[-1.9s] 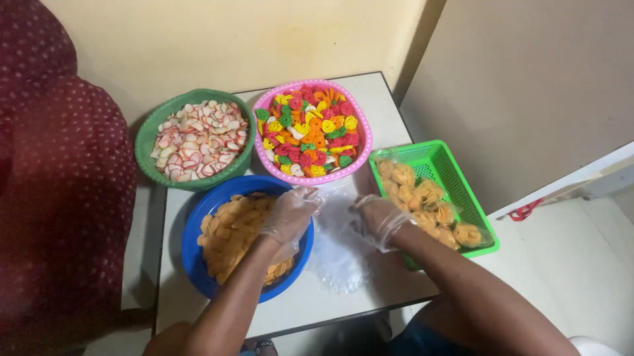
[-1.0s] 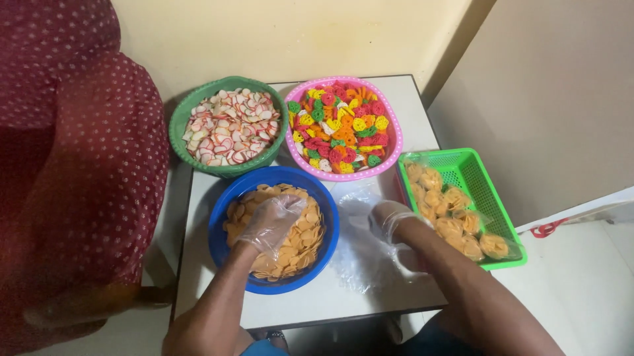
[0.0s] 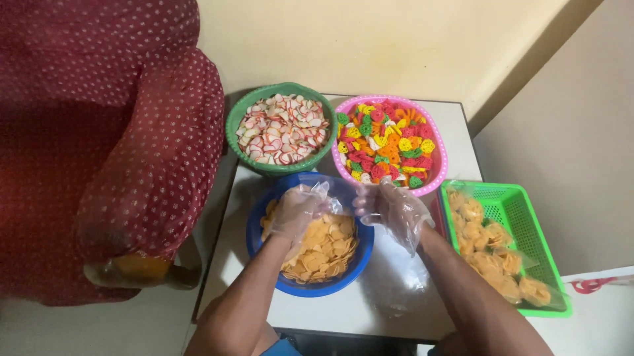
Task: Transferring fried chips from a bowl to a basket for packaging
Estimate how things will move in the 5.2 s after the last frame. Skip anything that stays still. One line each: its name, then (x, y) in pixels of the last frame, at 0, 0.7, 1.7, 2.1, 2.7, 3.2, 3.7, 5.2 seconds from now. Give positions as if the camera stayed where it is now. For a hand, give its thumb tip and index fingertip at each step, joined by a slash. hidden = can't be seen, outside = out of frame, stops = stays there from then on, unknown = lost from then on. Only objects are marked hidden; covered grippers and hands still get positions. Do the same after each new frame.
clear plastic bag: (339, 201) (347, 200) (352, 201) (344, 196) (354, 201) (346, 208) (342, 211) (337, 207)
left hand: (330, 197)/(326, 196) (323, 188)/(319, 189) (349, 209)/(350, 209) (339, 205)/(340, 212) (343, 210)/(343, 216) (357, 222)/(350, 228) (334, 188)/(328, 199) (322, 195)/(325, 200)
right hand: (382, 175)/(360, 191) (369, 200)/(368, 205) (343, 204)/(345, 205) (358, 197)/(366, 205) (360, 208)/(362, 189) (365, 202)/(363, 193) (356, 204)/(356, 190) (355, 200)/(371, 198)

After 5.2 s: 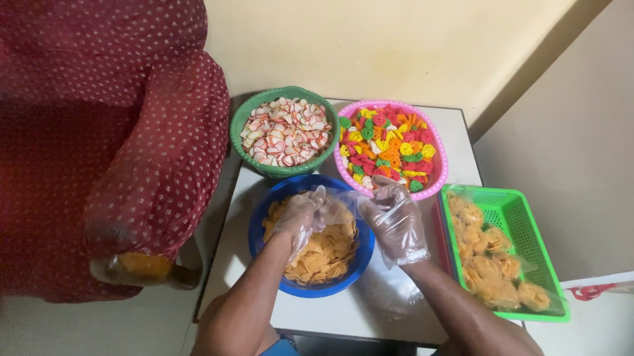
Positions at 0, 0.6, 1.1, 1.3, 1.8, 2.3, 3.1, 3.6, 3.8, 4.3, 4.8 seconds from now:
clear plastic bag: (340, 208) (340, 211) (341, 210) (340, 212) (340, 209) (332, 212) (328, 209) (329, 211) (307, 199) (295, 196) (303, 198)
left hand: (324, 197)/(328, 201) (324, 184)/(324, 191) (331, 195)/(334, 206) (335, 196)/(336, 210) (333, 200)/(335, 207) (327, 206)/(323, 208) (316, 195)/(311, 198) (314, 199)/(311, 202) (296, 193)/(305, 187) (297, 183)/(298, 191) (290, 188)/(297, 186)
right hand: (358, 201)/(373, 199) (354, 216)/(354, 221) (344, 209)/(348, 200) (353, 201)/(348, 194) (358, 212)/(345, 197) (326, 249)/(324, 224) (327, 240)/(332, 205) (347, 218)/(340, 195) (333, 221)/(340, 211) (294, 275)/(302, 256) (309, 263)/(325, 263)

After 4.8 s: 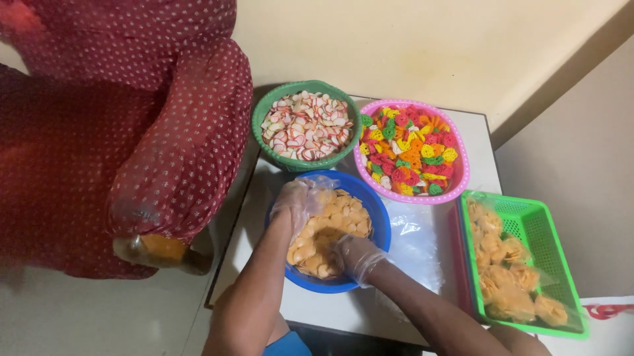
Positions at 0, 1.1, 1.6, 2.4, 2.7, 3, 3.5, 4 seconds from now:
clear plastic bag: (321, 194) (336, 201) (343, 192) (347, 195) (344, 199) (342, 203) (345, 202) (339, 198)
left hand: (309, 182)/(316, 181) (315, 188)/(315, 187) (337, 189)/(338, 185) (323, 200)/(325, 203) (327, 216)/(326, 217) (321, 215)/(319, 212) (334, 201)/(322, 200) (321, 180)/(317, 187)
right hand: (323, 258)/(339, 260) (354, 205)/(358, 191) (366, 207)/(367, 197) (366, 207)/(361, 201) (369, 195)/(361, 196) (363, 200)/(360, 204) (367, 190)/(369, 192) (356, 208)/(357, 206)

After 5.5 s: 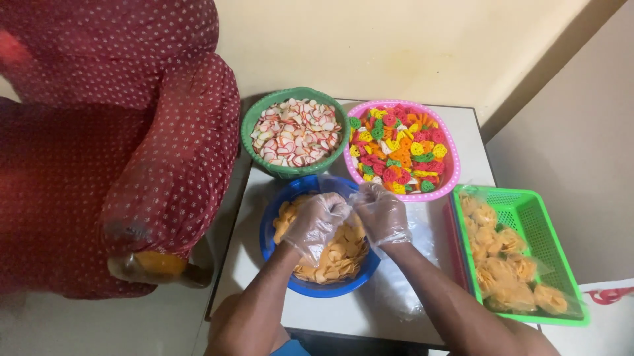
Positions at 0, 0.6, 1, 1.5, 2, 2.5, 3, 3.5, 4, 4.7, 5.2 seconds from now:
clear plastic bag: (343, 198) (348, 212) (350, 211) (333, 203) (320, 206) (321, 206) (331, 211) (338, 220) (337, 213) (335, 204) (321, 206)
left hand: (344, 209)/(346, 211) (342, 209)/(338, 190) (334, 215)/(338, 212) (323, 213)/(322, 207) (321, 221)/(317, 209) (319, 223)/(316, 208) (321, 235)/(322, 218) (334, 251)/(334, 231) (342, 241)/(335, 218) (335, 228)/(333, 211) (331, 225)/(330, 208)
right hand: (355, 202)/(358, 192) (356, 204)/(356, 208) (356, 195)/(353, 212) (348, 227)/(348, 220) (321, 272)/(325, 253) (337, 255)/(344, 248) (350, 204)/(349, 193) (342, 213)/(334, 193) (350, 211)/(343, 197) (360, 201)/(359, 204) (327, 271)/(338, 264)

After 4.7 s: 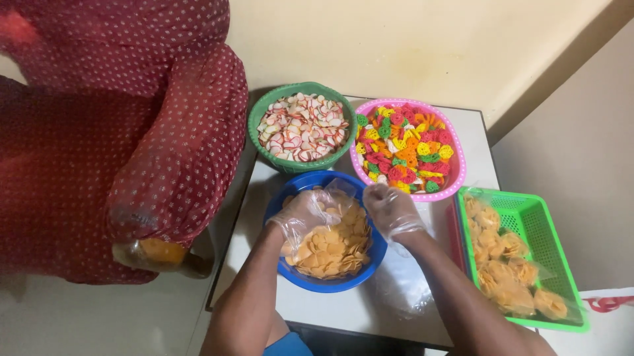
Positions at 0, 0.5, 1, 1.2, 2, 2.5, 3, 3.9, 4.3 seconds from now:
clear plastic bag: (340, 200) (326, 201) (325, 199) (324, 199) (325, 200) (333, 197) (345, 204) (344, 209) (340, 206)
handful of orange fried chips: hidden hidden hidden (343, 245) (345, 242) (356, 200) (364, 184) (344, 211) (337, 204)
left hand: (340, 224)/(337, 206) (336, 221)/(335, 204) (338, 221)/(340, 205) (334, 220)/(333, 205) (335, 225)/(331, 211) (340, 225)/(333, 211) (344, 224)/(338, 206) (333, 212)/(332, 198) (338, 161)/(340, 187)
right hand: (366, 198)/(364, 201) (329, 266)/(340, 260) (343, 254)/(345, 252) (348, 255)/(350, 259) (346, 250)/(355, 256) (350, 208)/(351, 201) (350, 184)/(353, 173) (355, 196)/(353, 195) (351, 196)/(351, 198)

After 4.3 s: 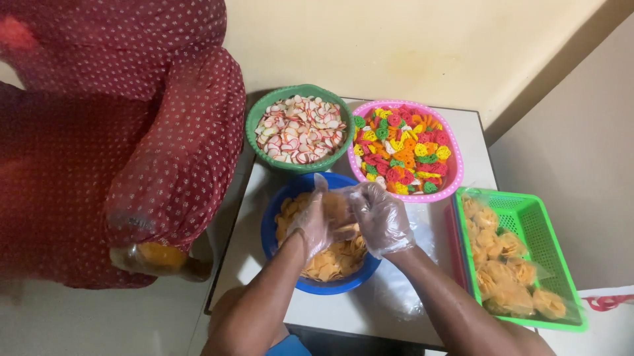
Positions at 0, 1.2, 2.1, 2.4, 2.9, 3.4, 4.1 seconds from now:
clear plastic bag: (339, 209) (319, 202) (317, 204) (319, 201) (320, 202) (330, 211) (332, 215)
handful of orange fried chips: (336, 207) (311, 204) (309, 207) (308, 205) (311, 207) (318, 217) (322, 216)
handful of orange fried chips: hidden hidden hidden (329, 245) (347, 221) (366, 200) (356, 224)
left hand: (336, 164)/(339, 189) (299, 175)/(311, 191) (292, 180)/(301, 186) (293, 175)/(299, 187) (308, 181)/(310, 188) (332, 219)/(315, 205) (329, 188)/(316, 198)
right hand: (349, 198)/(349, 200) (322, 252)/(329, 226) (321, 262)/(328, 256) (324, 259)/(329, 250) (347, 229)/(342, 211) (358, 211)/(352, 196) (351, 235)/(341, 221)

